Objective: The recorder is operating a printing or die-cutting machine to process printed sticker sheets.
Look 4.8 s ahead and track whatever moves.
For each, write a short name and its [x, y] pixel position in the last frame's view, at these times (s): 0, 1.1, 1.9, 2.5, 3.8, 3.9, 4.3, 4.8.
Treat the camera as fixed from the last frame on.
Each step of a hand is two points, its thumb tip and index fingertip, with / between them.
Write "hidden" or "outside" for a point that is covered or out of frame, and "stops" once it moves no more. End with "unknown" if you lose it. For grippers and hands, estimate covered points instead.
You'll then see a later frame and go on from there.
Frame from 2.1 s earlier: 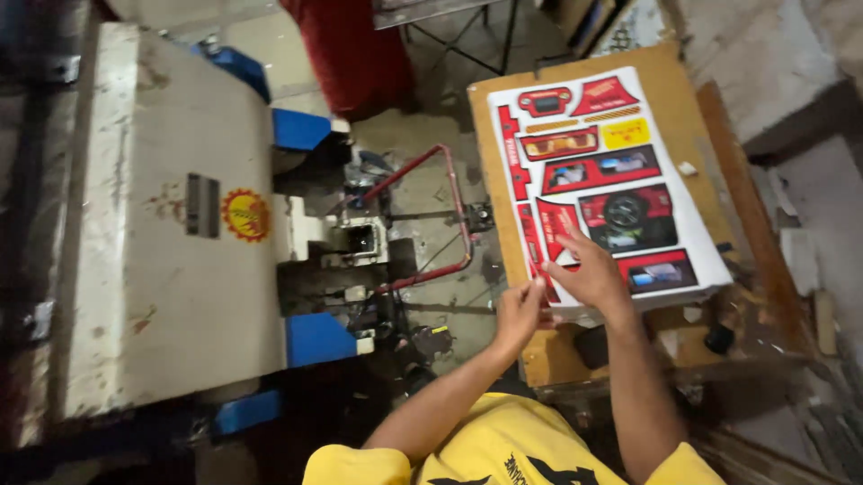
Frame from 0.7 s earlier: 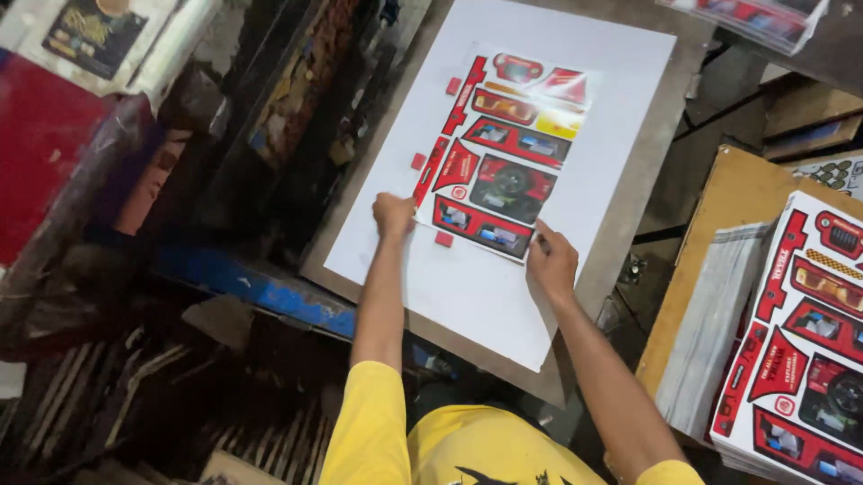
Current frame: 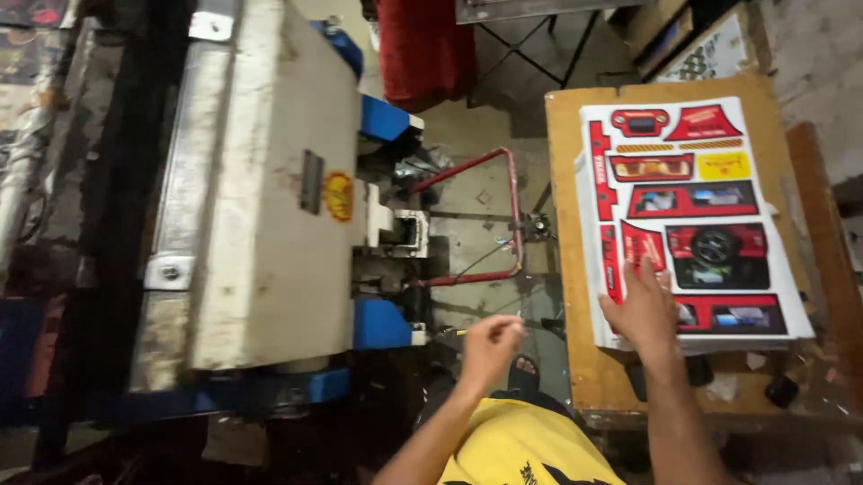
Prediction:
red car sticker sheet: [685, 218] [484, 192] [276, 203] stops
red car sticker sheet: hidden [680, 223] [680, 223] [680, 223] [405, 167] [394, 176] [355, 195] hidden
left hand: [516, 327]/[521, 323] [446, 270]/[455, 276] [288, 279]/[281, 290] [547, 326]/[551, 323] [358, 267]/[370, 273] [339, 260]/[348, 268] [306, 268]/[303, 279] [437, 323]/[445, 324]
right hand: [605, 300]/[633, 261] [579, 260]/[569, 239] [404, 260]/[398, 237] [616, 305]/[633, 269] [484, 238]/[480, 217] [449, 234]/[450, 214] [401, 251]/[395, 232] [606, 286]/[639, 250]

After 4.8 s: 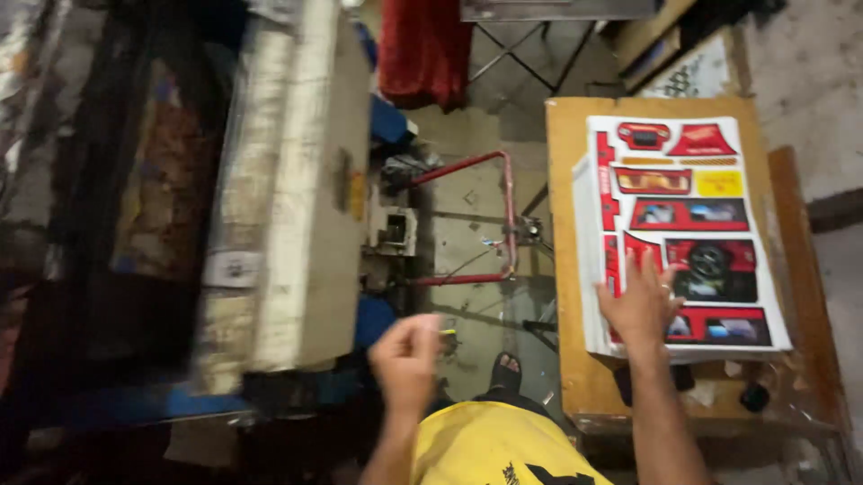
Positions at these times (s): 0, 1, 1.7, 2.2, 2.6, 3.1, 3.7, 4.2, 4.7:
red car sticker sheet: [688, 232] [636, 203] [384, 179] outside stops
red car sticker sheet: hidden [695, 220] [695, 220] [695, 220] [695, 220] [678, 218] [550, 165] [354, 190] [291, 193]
left hand: [429, 321]/[437, 322] [617, 261]/[626, 253] [307, 248]/[309, 253] [277, 265]/[282, 265] [534, 322]/[537, 320] [639, 295]/[645, 306] [488, 268]/[494, 265] [302, 254]/[305, 259] [289, 263]/[297, 266]
right hand: [597, 288]/[631, 252] [685, 296]/[681, 285] [411, 240]/[417, 212] [513, 245]/[509, 226] [615, 301]/[643, 263] [665, 284]/[664, 268] [622, 246]/[605, 235] [408, 243]/[408, 216] [515, 244]/[513, 223]

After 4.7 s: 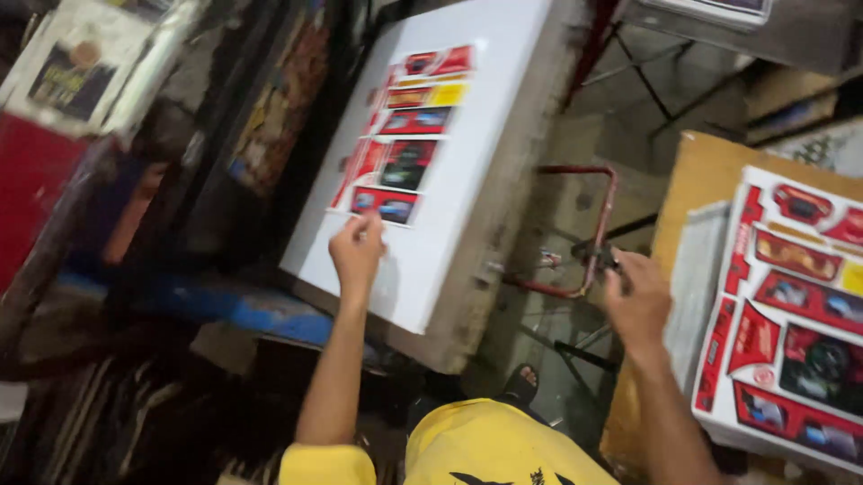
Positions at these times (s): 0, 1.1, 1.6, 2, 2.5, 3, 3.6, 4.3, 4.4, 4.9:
red car sticker sheet: [789, 310] [774, 299] [574, 171] [461, 167] [688, 11] stops
red car sticker sheet: hidden hidden [783, 312] [783, 312] [783, 312] [783, 312] [769, 300] [509, 144] [477, 165] [698, 20]
left hand: [377, 219]/[381, 225] [725, 340]/[731, 336] [493, 264]/[498, 274] [382, 215]/[381, 218] [391, 260]/[399, 268] [690, 389]/[687, 388] [738, 346]/[733, 352] [417, 218]/[418, 224] [395, 212]/[395, 217] [372, 218]/[368, 212]
right hand: [611, 273]/[617, 251] [822, 409]/[860, 405] [640, 290]/[642, 255] [492, 239]/[502, 215] [640, 303]/[649, 282] [707, 356]/[724, 334] [804, 388]/[844, 378] [528, 235]/[540, 207] [502, 234]/[512, 206] [605, 269]/[607, 250]

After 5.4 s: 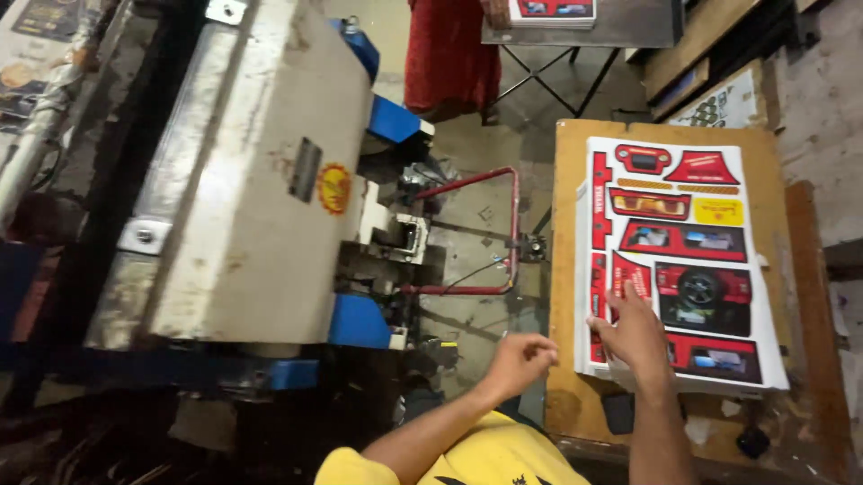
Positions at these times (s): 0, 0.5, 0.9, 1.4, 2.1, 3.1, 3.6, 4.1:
red car sticker sheet: [677, 259] [649, 250] [572, 226] [358, 186] [255, 188] stops
red car sticker sheet: hidden hidden [681, 250] [681, 250] [681, 250] [653, 254] [476, 167] [358, 180]
left hand: [554, 354]/[556, 353] [602, 314]/[609, 315] [510, 279]/[522, 268] [301, 242]/[304, 248] [317, 280]/[326, 285] [614, 325]/[621, 327] [401, 268]/[415, 279] [282, 240]/[284, 246]
right hand: [589, 320]/[609, 291] [655, 320]/[673, 293] [620, 306]/[609, 293] [404, 239]/[414, 213] [566, 278]/[586, 247] [681, 331]/[706, 314] [543, 270]/[542, 241] [382, 245]/[386, 219]

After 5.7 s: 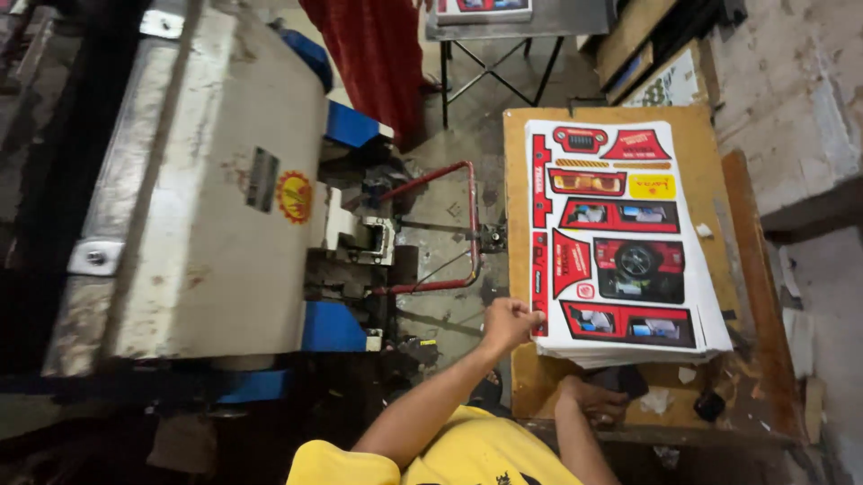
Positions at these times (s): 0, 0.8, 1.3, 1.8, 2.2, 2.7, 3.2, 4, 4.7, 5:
red car sticker sheet: [614, 236] [591, 213] [596, 218] [593, 230] [585, 238] [460, 197] [323, 196] hidden hidden hidden
red car sticker sheet: hidden hidden hidden hidden [671, 227] [671, 227] [671, 227] [671, 227] [601, 228] [568, 214]
left hand: [541, 316]/[531, 320] [524, 293]/[522, 307] [528, 302]/[511, 311] [516, 285]/[520, 281] [510, 299]/[517, 293] [359, 287]/[371, 287] [257, 262]/[259, 269] [511, 309]/[502, 312] [553, 305]/[543, 321] [498, 273]/[503, 272]

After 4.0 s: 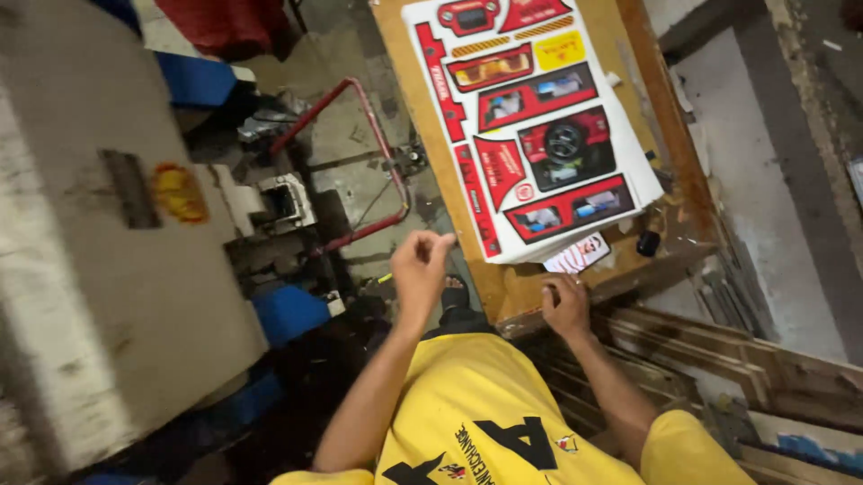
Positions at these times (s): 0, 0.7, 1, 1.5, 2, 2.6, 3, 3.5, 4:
red car sticker sheet: [529, 121] [520, 119] [449, 133] [182, 190] outside stops
red car sticker sheet: hidden hidden [537, 124] [537, 124] [537, 124] [537, 124] [528, 126] [478, 130] [210, 182]
left hand: [446, 237]/[438, 244] [489, 217]/[483, 235] [416, 206]/[422, 203] [180, 281]/[190, 286] [143, 305]/[145, 306] [451, 253]/[450, 251] [493, 209]/[505, 214] [417, 210]/[426, 203] [174, 285]/[179, 287]
right hand: [546, 288]/[545, 281] [648, 170]/[660, 160] [546, 180]/[538, 171] [281, 210]/[274, 177] [308, 235]/[293, 218] [482, 224]/[483, 181] [505, 198]/[509, 163] [554, 195]/[544, 177] [276, 224]/[270, 190]

